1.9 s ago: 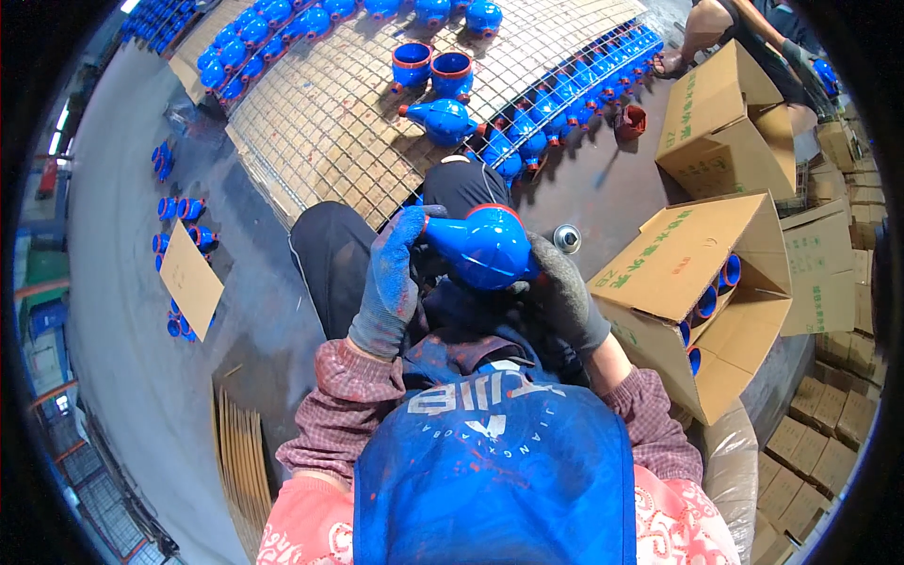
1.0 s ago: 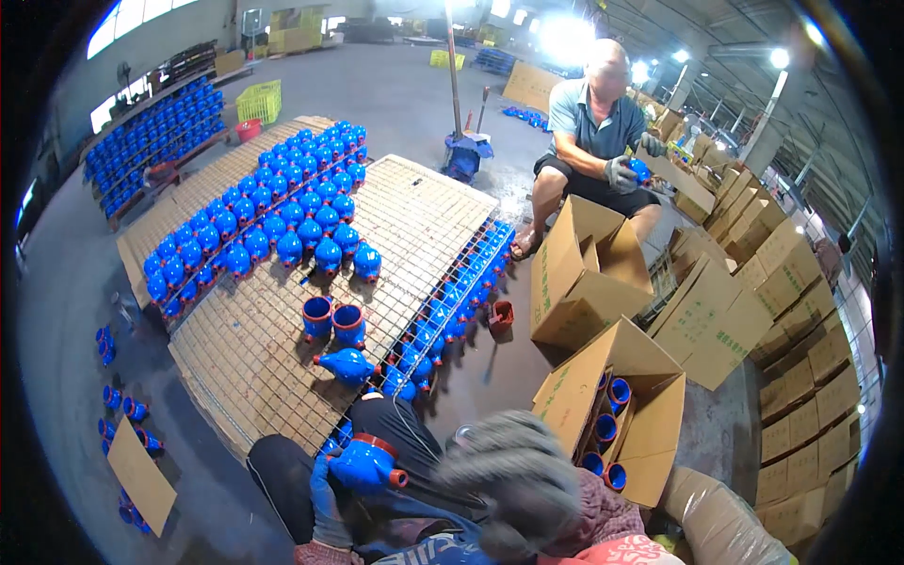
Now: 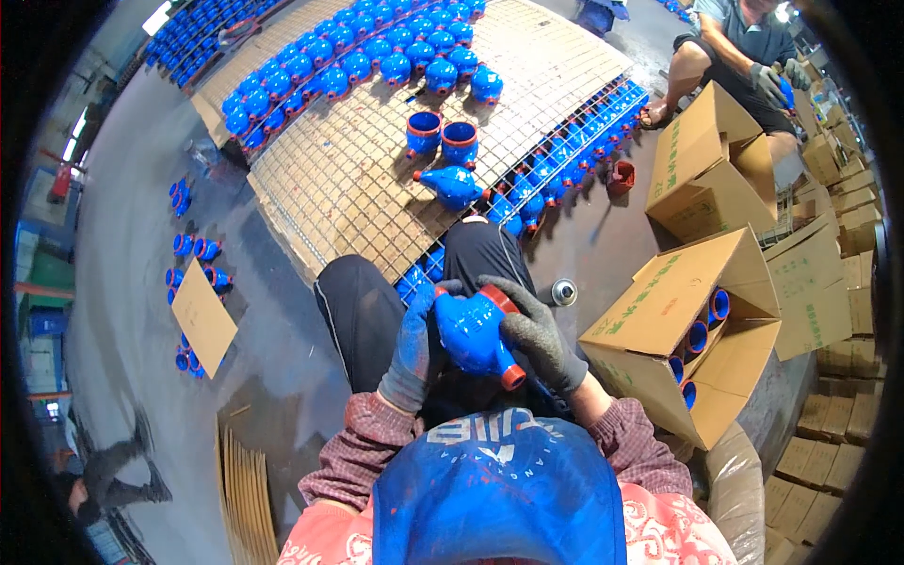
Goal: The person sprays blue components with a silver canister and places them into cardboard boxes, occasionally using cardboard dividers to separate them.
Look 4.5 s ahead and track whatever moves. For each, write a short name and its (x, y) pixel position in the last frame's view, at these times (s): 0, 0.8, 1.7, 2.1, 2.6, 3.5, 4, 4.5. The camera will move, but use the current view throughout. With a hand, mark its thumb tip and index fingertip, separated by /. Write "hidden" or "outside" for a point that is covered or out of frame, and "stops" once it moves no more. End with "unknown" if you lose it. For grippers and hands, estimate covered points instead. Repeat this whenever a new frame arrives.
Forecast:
blue valve housing with red rim: (475, 332) (446, 314) (523, 288) (721, 307) (717, 340) (714, 358) stops
blue valve housing with red rim: (453, 185) (453, 185) (453, 185) (453, 185) (453, 185) (441, 193) (422, 240) (451, 291)
left hand: (424, 286)/(457, 286) (387, 283)/(397, 266) (499, 253)/(509, 241) (643, 255)/(648, 230) (381, 217)/(403, 201) (410, 170)/(417, 175) (369, 225)/(371, 204) (395, 263)/(403, 248)
right hand: (503, 322)/(487, 285) (502, 325)/(478, 313) (533, 347)/(563, 282) (709, 325)/(743, 300) (709, 347)/(719, 349) (682, 340)/(693, 310) (487, 265)/(489, 235) (501, 301)/(478, 297)

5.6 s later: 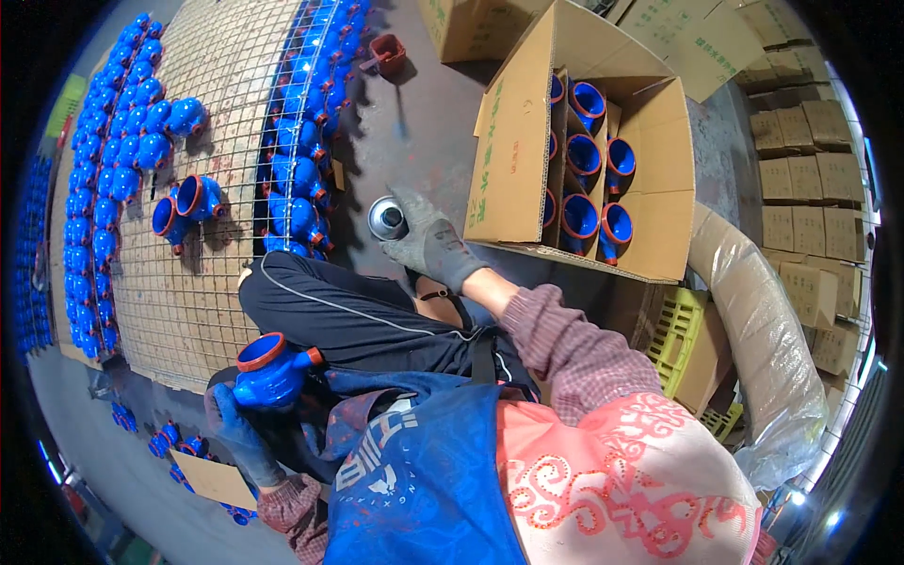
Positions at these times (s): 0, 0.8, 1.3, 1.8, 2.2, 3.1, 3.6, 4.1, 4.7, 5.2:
blue valve housing with red rim: (271, 374) (219, 513) (241, 533) (251, 537) (256, 532) (239, 500) (175, 444) (178, 445) (183, 455) (212, 412)
silver spray can: (388, 220) (241, 530) (245, 547) (244, 540) (257, 539) (172, 430) (383, 174) (405, 185) (401, 179) (401, 179)
left hand: (216, 387)/(230, 385) (203, 512)/(197, 511) (226, 530)/(215, 530) (239, 531)/(223, 532) (249, 528)/(230, 529) (216, 509)/(200, 504) (147, 477)/(135, 464) (156, 485)/(141, 471) (164, 485)/(158, 471) (174, 446)/(168, 424)
right hand: (384, 239)/(394, 187) (273, 516)/(222, 526) (272, 536)/(227, 546) (271, 534)/(231, 537) (282, 531)/(243, 538) (205, 420)/(137, 396) (381, 179)/(386, 149) (398, 193)/(409, 174) (345, 189)/(350, 159) (243, 384)/(229, 353)

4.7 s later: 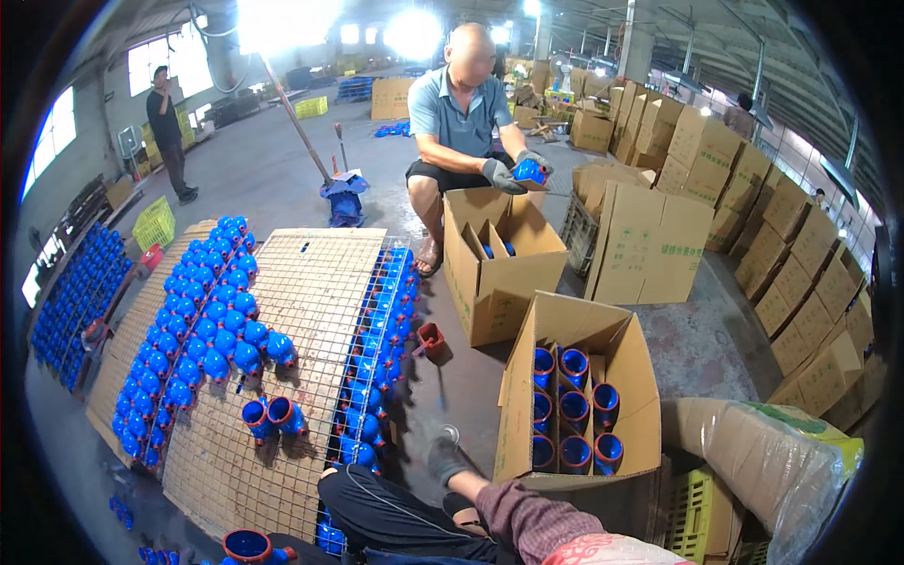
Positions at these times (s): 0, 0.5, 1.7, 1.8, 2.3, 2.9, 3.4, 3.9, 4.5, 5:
blue valve housing with red rim: (250, 549) (282, 541) (308, 531) (302, 534) (299, 531) (300, 518) (304, 520) (318, 524) (301, 519) (301, 519)
blue valve housing with red rim: (285, 415) (285, 415) (285, 415) (285, 415) (285, 415) (285, 415) (285, 415) (285, 415) (308, 418) (358, 490)
left hand: (208, 557)/(203, 548) (228, 546)/(228, 532) (277, 530)/(279, 536) (273, 534)/(276, 540) (276, 515)/(281, 522) (286, 491)/(292, 499) (286, 499)/(296, 508) (274, 529)/(282, 535) (253, 530)/(255, 522) (310, 478)/(316, 462)
right hand: (416, 437)/(421, 418) (325, 532)/(314, 513) (324, 521)/(330, 519) (318, 520)/(325, 525) (316, 524)/(323, 523) (312, 517)/(317, 503) (324, 527)/(315, 504) (338, 430)/(337, 419) (327, 429)/(327, 438) (413, 501)/(406, 501)

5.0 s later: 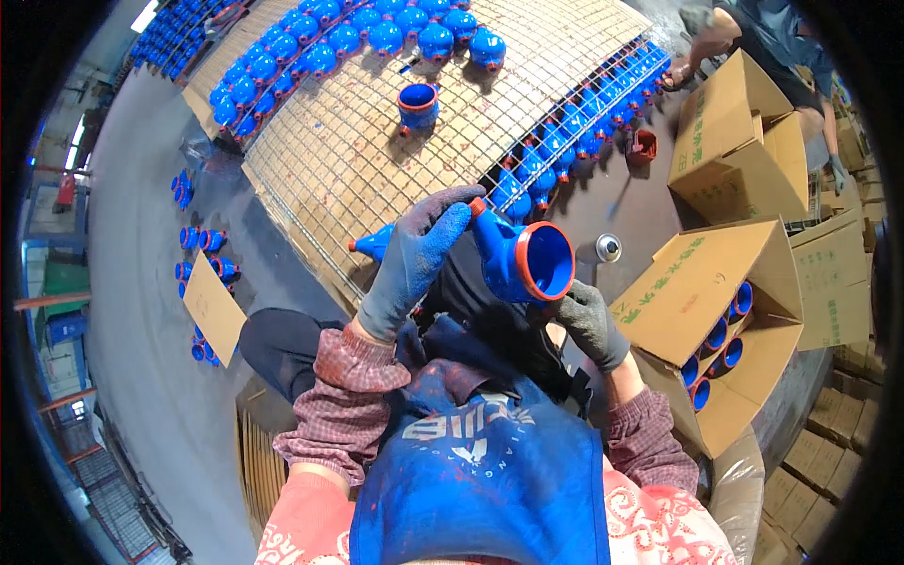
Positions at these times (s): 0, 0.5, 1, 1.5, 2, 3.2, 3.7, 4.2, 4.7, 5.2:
blue valve housing with red rim: (523, 260) (499, 309) (491, 315) (476, 315) (473, 312) (318, 284) (329, 267) (337, 261) (349, 243) (383, 172)
silver spray can: (605, 250) (605, 250) (605, 250) (605, 250) (607, 251) (343, 323) (371, 293) (384, 279) (439, 235) (610, 243)
left hand: (464, 208)/(479, 190) (431, 292)/(434, 258) (423, 274)/(428, 271) (413, 281)/(413, 282) (414, 276)/(416, 280) (276, 249)/(273, 255) (303, 227)/(288, 237) (316, 221)/(298, 229) (331, 207)/(311, 214) (367, 142)/(351, 153)
right hand: (549, 302)/(537, 294) (539, 318)/(532, 296) (534, 327)/(526, 307) (605, 260)/(627, 254) (595, 252)/(627, 240) (363, 341)/(310, 287) (390, 302)/(354, 252) (397, 288)/(369, 240) (450, 242)/(436, 192) (599, 244)/(631, 223)

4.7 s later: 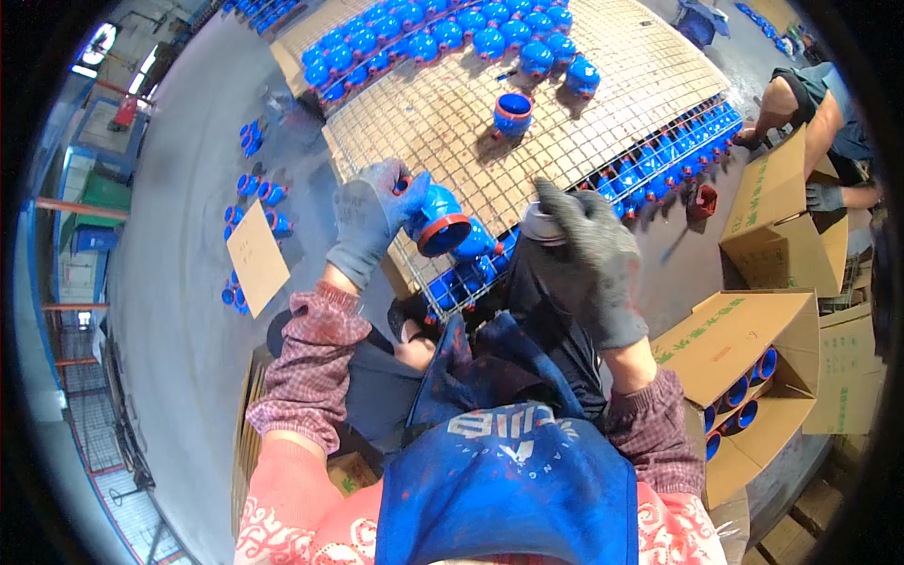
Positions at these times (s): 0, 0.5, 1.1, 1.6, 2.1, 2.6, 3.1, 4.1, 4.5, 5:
blue valve housing with red rim: (435, 219) (474, 164) (453, 168) (447, 185) stops
blue valve housing with red rim: (511, 114) (511, 114) (511, 114) (511, 111) (500, 165) (513, 281) (504, 288) (402, 248) (346, 275) (351, 276)
silver spray can: (545, 223) (661, 283) hidden hidden (651, 304) (651, 304) (656, 310) (534, 293) (419, 284) (430, 283)
left hand: (427, 180)/(403, 182) (466, 133)/(446, 139) (430, 180)/(423, 173) (418, 209)/(414, 199) (419, 148)/(426, 136) (499, 222)/(502, 208) (429, 247)/(428, 246) (359, 203)/(351, 211) (336, 231)/(327, 233) (344, 235)/(330, 228)
right hand: (540, 237)/(543, 187) (648, 283)/(682, 270) (656, 273)/(675, 259) (513, 119)/(514, 104) (526, 206)/(513, 185) (544, 321)/(534, 305) (650, 313)/(672, 309) (532, 326)/(532, 246) (426, 303)/(394, 252) (435, 299)/(404, 248)

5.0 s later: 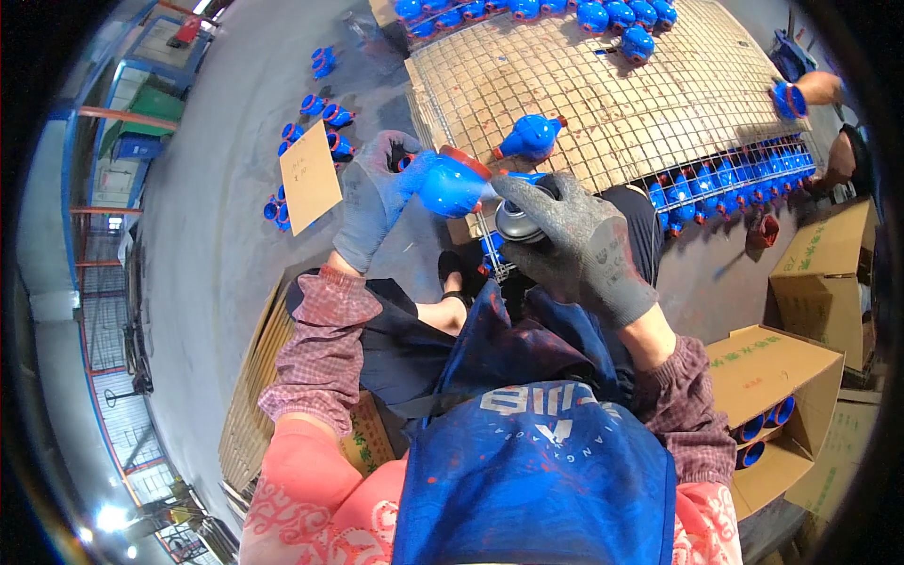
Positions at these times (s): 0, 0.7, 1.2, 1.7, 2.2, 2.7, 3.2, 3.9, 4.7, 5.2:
blue valve housing with red rim: (525, 179) (525, 179) (525, 179) (525, 179) (542, 201) (517, 188) (435, 168) (368, 196) (369, 240) (339, 210)
blue valve housing with red rim: (531, 137) (531, 137) (531, 137) (531, 137) (531, 137) (531, 137) (531, 137) (531, 137) (513, 151) (453, 118)
blue valve housing with red rim: (451, 184) (469, 182) (348, 158) (342, 241) (364, 259) (343, 241) stops
silver spray can: (520, 220) (606, 196) (716, 309) (696, 328) hidden hidden hidden hidden hidden hidden
left hand: (426, 156)/(411, 147) (439, 163)/(432, 140) (318, 145)/(316, 142) (326, 235)/(318, 245) (360, 261)/(366, 272) (349, 222)/(354, 227) (403, 171)/(421, 169) (370, 198)/(368, 184) (346, 240)/(338, 245) (414, 154)/(440, 148)
right hand: (518, 240)/(502, 177) (596, 211)/(609, 151) (708, 302)/(736, 301) (742, 288)/(760, 281) (594, 221)/(593, 221) (573, 224)/(573, 221) (498, 177)/(500, 174) (588, 108)/(594, 100) (533, 124)/(540, 122) (473, 93)/(478, 79)

